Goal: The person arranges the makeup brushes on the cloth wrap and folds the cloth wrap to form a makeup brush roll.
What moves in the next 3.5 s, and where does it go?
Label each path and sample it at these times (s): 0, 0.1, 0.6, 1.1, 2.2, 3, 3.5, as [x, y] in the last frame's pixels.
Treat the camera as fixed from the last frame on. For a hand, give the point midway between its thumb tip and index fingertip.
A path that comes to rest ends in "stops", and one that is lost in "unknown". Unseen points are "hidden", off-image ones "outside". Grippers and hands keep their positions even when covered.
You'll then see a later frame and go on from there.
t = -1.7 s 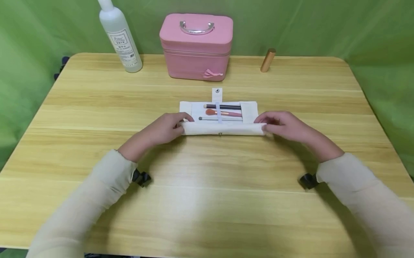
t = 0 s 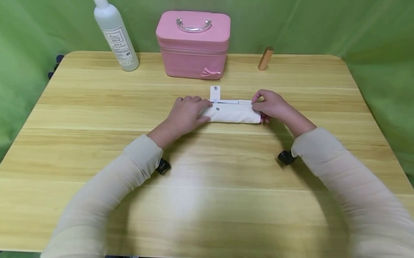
left hand: [221, 112] [222, 111] [223, 111] [223, 110] [224, 110] [221, 110] [203, 104]
right hand: [263, 105] [263, 104] [230, 90] [230, 102] [227, 110] [229, 110] [256, 101]

